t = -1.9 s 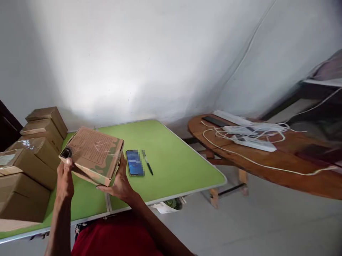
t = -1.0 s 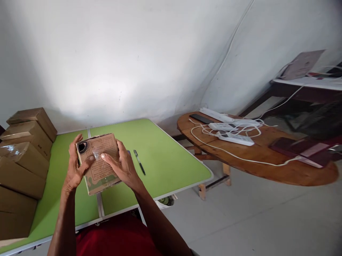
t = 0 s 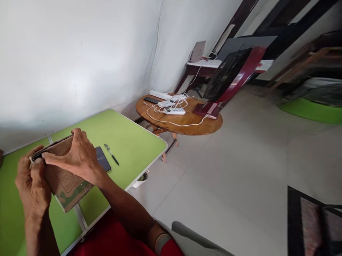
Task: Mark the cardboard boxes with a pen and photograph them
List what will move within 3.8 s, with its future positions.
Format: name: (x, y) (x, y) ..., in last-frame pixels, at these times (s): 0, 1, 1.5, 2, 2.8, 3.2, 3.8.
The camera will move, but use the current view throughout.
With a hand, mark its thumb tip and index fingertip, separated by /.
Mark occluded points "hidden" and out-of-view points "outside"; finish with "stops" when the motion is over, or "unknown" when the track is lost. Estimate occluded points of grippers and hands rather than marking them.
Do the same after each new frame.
green-printed cardboard box: (65, 174) (69, 167) (68, 171) (66, 177) (65, 176) (66, 173) (58, 171)
black and clear pen: (112, 154) (112, 148) (112, 144) (77, 154) (84, 148) (108, 126) (113, 152)
left hand: (39, 158)/(44, 150) (60, 163)/(39, 142) unknown
right hand: (35, 158)/(65, 135) (100, 145)/(102, 144) (109, 147)/(112, 151) (49, 164)/(54, 162) (58, 152)/(61, 154) (92, 124)/(85, 128) (116, 159)/(117, 159)

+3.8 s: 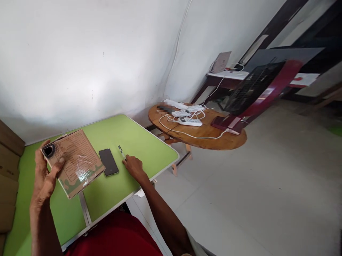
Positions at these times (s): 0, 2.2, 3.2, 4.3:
green-printed cardboard box: (73, 162) hidden (69, 173) (82, 135)
black and clear pen: (122, 154) (120, 167) stops
smartphone: (108, 162) (80, 178) (108, 174) (110, 179)
right hand: (125, 161)/(126, 162) (82, 197)/(80, 181) (110, 175)/(114, 178) (92, 145)/(92, 133)

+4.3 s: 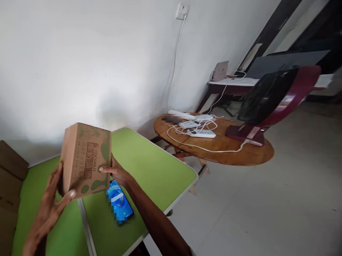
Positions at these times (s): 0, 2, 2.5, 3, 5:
green-printed cardboard box: (87, 160) (115, 132) stops
left hand: (73, 187)/(63, 164) (40, 234)/(32, 220) unknown
right hand: (98, 170)/(98, 154) (66, 194)/(69, 199) outside outside (94, 220)/(87, 226)

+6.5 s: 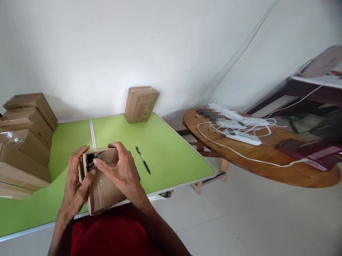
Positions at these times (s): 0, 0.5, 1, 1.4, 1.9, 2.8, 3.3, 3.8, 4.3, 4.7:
plain cardboard box: (104, 181) (98, 184) (97, 183) (102, 178) (105, 177) (101, 180) (103, 180) (103, 179) (100, 176) (99, 176)
black and clear pen: (143, 160) (143, 160) (143, 160) (143, 160) (144, 157) (121, 163) (138, 158) (150, 143) (138, 152) (147, 157)
smartphone: (136, 169) (136, 169) (136, 169) (136, 169) (136, 169) (136, 169) (136, 169) (136, 169) (136, 169) (128, 164)
left hand: (93, 167)/(89, 148) (84, 161)/(85, 151) (87, 161)/(85, 151) (97, 165)/(89, 148) (96, 166)/(89, 149) (95, 169)/(86, 151) (96, 168)/(87, 151) (94, 168)/(85, 152) (92, 166)/(83, 150) (93, 166)/(82, 150)
right hand: (95, 159)/(106, 149) (86, 159)/(101, 150) (86, 156)/(100, 150) (99, 150)/(109, 139) (148, 164)/(148, 165) (99, 167)/(98, 166) (107, 164)/(108, 166) (127, 142)/(122, 143) (140, 160)/(140, 162) (125, 170)/(134, 165)

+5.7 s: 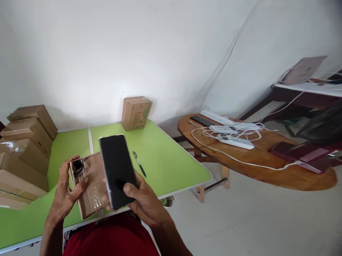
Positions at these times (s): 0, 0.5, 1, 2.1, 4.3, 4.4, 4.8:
plain cardboard box: (91, 185) (103, 170) (106, 172) (85, 183) (144, 116) (146, 116) (145, 121)
smartphone: hidden (83, 194) (88, 195) (120, 171) (122, 174) stops
left hand: (86, 174)/(78, 160) (81, 186)/(74, 182) (83, 184)/(79, 169) (75, 172)/(71, 162) unknown
right hand: (121, 185)/(113, 168) (82, 224)/(80, 188) (87, 233)/(82, 187) (119, 173)/(123, 176) (149, 130)/(149, 128) (149, 130)/(150, 128) (142, 139)/(148, 137)

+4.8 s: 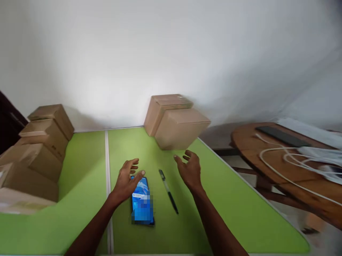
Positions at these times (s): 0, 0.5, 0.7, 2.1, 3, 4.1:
narrow cardboard box with white label: (26, 188) (26, 188) (21, 187) (100, 196) (85, 188) (109, 216)
left hand: (144, 169)/(140, 159) outside outside/(9, 190) (82, 194)/(84, 180) (95, 197)/(71, 182) (103, 187)/(90, 156)
right hand: (173, 153)/(181, 149) (87, 190)/(88, 184) (40, 215)/(57, 177) (103, 168)/(95, 172) (79, 226)/(101, 168) (105, 181)/(108, 167)

